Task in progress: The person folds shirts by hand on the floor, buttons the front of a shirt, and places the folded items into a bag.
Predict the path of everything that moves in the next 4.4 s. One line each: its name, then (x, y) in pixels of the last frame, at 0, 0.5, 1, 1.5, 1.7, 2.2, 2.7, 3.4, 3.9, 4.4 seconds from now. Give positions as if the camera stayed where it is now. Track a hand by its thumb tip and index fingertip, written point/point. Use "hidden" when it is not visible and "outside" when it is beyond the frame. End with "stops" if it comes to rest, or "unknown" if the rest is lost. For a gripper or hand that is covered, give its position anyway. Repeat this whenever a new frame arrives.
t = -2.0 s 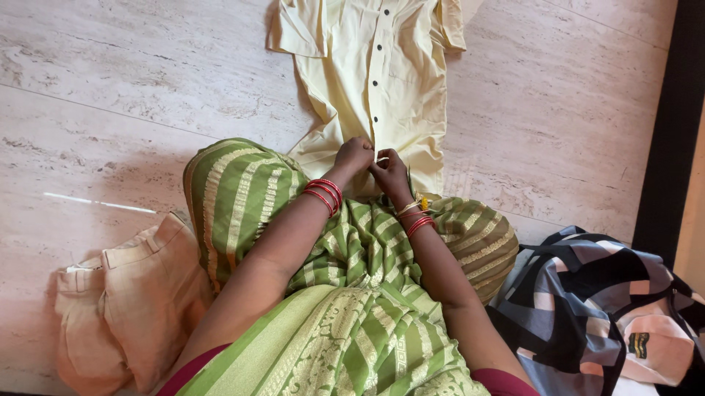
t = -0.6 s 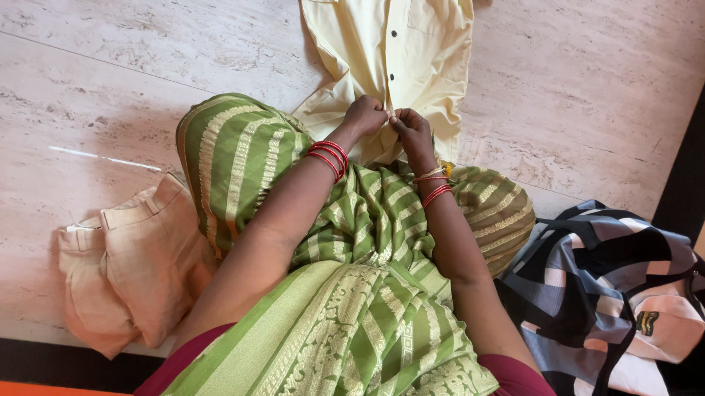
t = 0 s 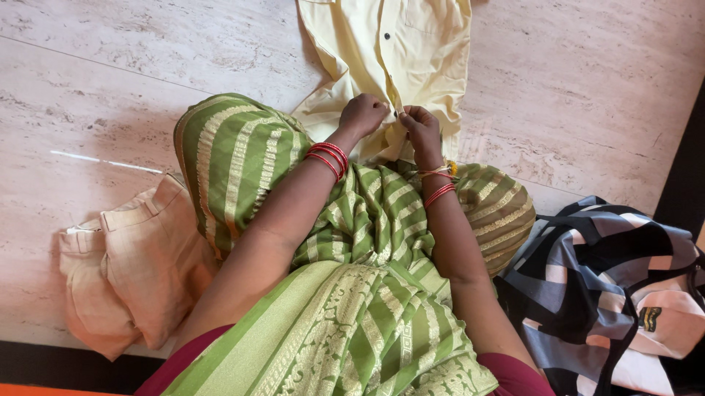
pale yellow button-up shirt: (389, 46) (389, 50) (393, 65) (392, 68) (392, 68) (390, 70) (393, 70) (386, 75) (388, 84) (390, 85)
left hand: (386, 107)/(378, 115) (386, 105)/(380, 110) (378, 149)/(376, 150) (387, 107)/(375, 113) (389, 107)/(380, 116) (389, 109)/(378, 115) (390, 111)/(377, 114) (384, 124)/(379, 124) (387, 124)/(378, 121) (392, 103)/(385, 109)
right hand: (404, 115)/(401, 113) (399, 114)/(404, 105) (385, 119)/(397, 105) (390, 116)/(392, 113) (391, 113)/(387, 113) (392, 111)/(391, 117) (395, 113)/(392, 112) (404, 112)/(411, 101) (399, 110)/(403, 109) (395, 106)/(392, 107)

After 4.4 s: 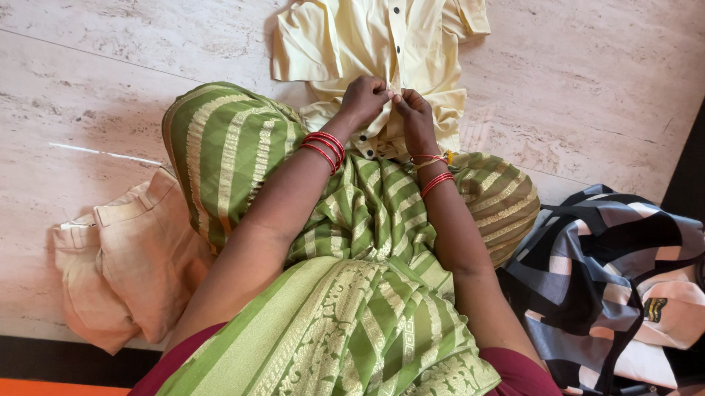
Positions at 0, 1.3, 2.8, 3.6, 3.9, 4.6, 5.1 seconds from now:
left hand: (393, 92)/(385, 98) (395, 94)/(384, 97) (391, 86)/(383, 92) (392, 91)/(382, 96) (392, 96)/(381, 101) (391, 118)/(383, 115) (386, 116)/(379, 112)
right hand: (396, 95)/(392, 96) (398, 96)/(398, 96) (396, 94)/(393, 97) (399, 95)/(397, 96) (395, 97)/(394, 96) (402, 86)/(416, 75) (389, 100)/(397, 91)

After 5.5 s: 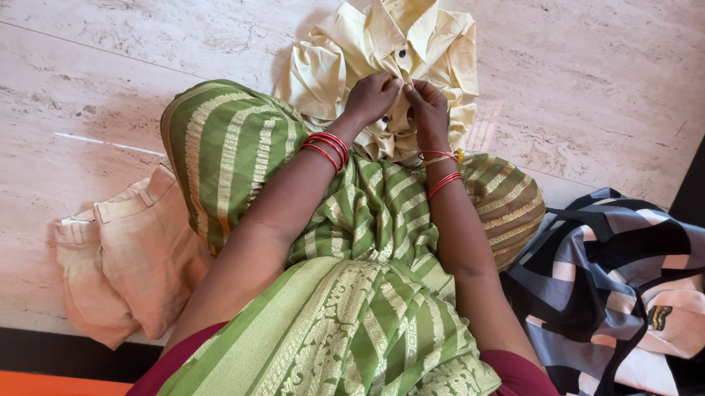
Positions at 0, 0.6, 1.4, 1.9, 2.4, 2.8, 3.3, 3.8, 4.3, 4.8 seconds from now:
pale yellow button-up shirt: (386, 70) (390, 73) (390, 75) (391, 78) (393, 78) (396, 82) (392, 82) (389, 113) stops
left hand: (398, 83)/(390, 89) (398, 88)/(386, 92) (396, 86)/(386, 94) (396, 83)/(386, 91) (398, 89)/(387, 95) (395, 91)/(382, 92) (388, 101)/(379, 91) (398, 82)/(402, 83) (398, 88)/(396, 84) (395, 93)/(395, 90)

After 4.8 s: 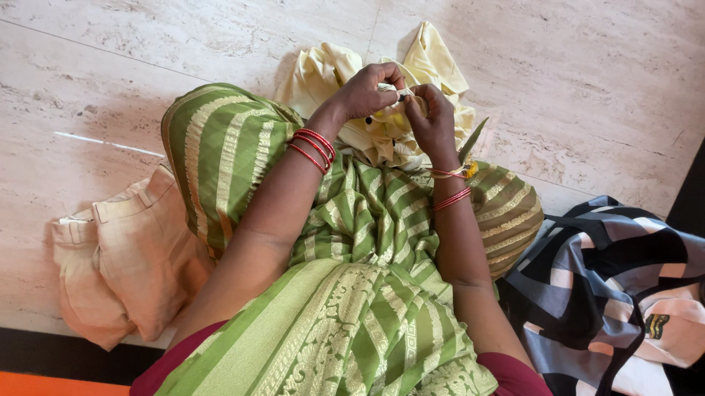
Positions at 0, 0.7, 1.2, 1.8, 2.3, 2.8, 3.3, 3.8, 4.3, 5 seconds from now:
left hand: (396, 96)/(395, 93) (404, 92)/(400, 86) (392, 90)/(399, 76) (387, 89)/(400, 82) (408, 95)/(399, 89) (402, 94)/(400, 84) (396, 88)/(395, 67) (397, 88)/(393, 71) (400, 88)/(396, 65) (399, 77)/(394, 55)
right hand: (405, 98)/(409, 99) (406, 97)/(408, 93) (410, 93)/(416, 85) (411, 94)/(415, 89) (408, 95)/(415, 92) (405, 93)/(408, 93) (405, 94)/(409, 91) (407, 91)/(412, 88) (408, 94)/(411, 87) (401, 91)/(407, 95)

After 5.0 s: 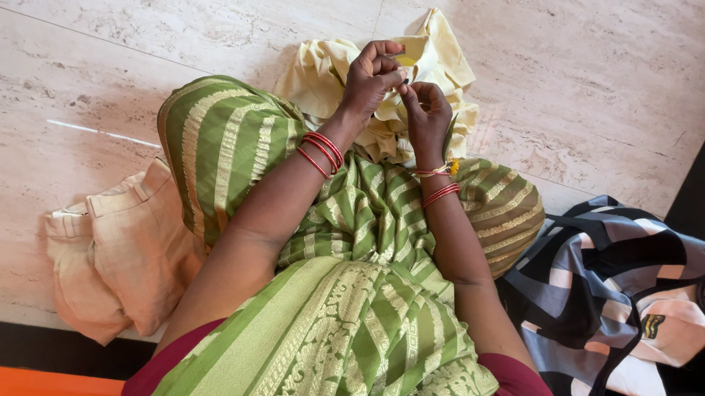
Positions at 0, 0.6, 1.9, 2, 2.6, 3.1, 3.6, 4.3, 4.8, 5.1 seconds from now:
pale yellow button-up shirt: (388, 106) (382, 83) (391, 102) (391, 102) (400, 99) (395, 101) stops
left hand: (402, 73)/(398, 50) (393, 27)/(387, 2) (395, 84)/(395, 79) (397, 86)/(392, 81) (398, 83)/(400, 77) (393, 81)/(400, 61) (389, 77)/(394, 63) (394, 87)/(393, 72) (391, 81)/(392, 65) (394, 83)/(396, 65)
right hand: (404, 87)/(409, 92) (377, 104)/(402, 86) (395, 91)/(398, 78) (401, 89)/(398, 80) (412, 82)/(414, 85) (404, 87)/(408, 83) (402, 89)/(400, 87) (399, 91)/(401, 91) (395, 89)/(403, 88) (402, 88)/(407, 88)

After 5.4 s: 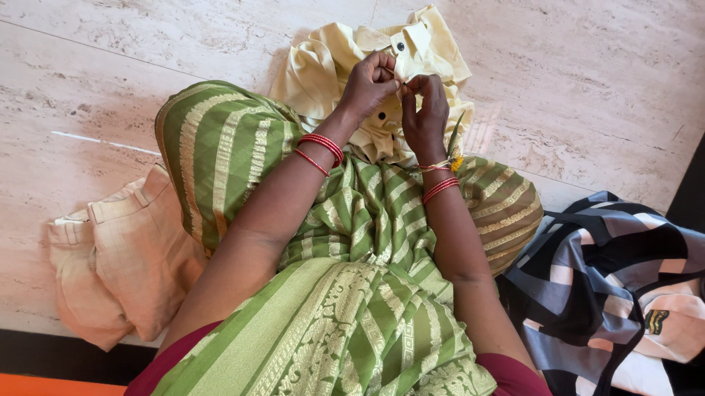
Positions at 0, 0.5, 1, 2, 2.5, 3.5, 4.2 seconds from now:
pale yellow button-up shirt: (388, 102) (387, 99) (390, 92) (386, 98) (382, 76) (378, 67) (382, 63)
left hand: (398, 83)/(396, 68) (399, 76)/(396, 63) (398, 65)/(391, 42) (431, 262)/(456, 239) (372, 89)/(371, 81) (387, 94)/(388, 85) (391, 92)/(392, 84)
right hand: (404, 87)/(414, 86) (410, 88)/(412, 86) (423, 78)/(418, 81) (390, 268)/(399, 260) (390, 111)/(402, 93) (400, 99)/(398, 97) (404, 95)/(401, 93)

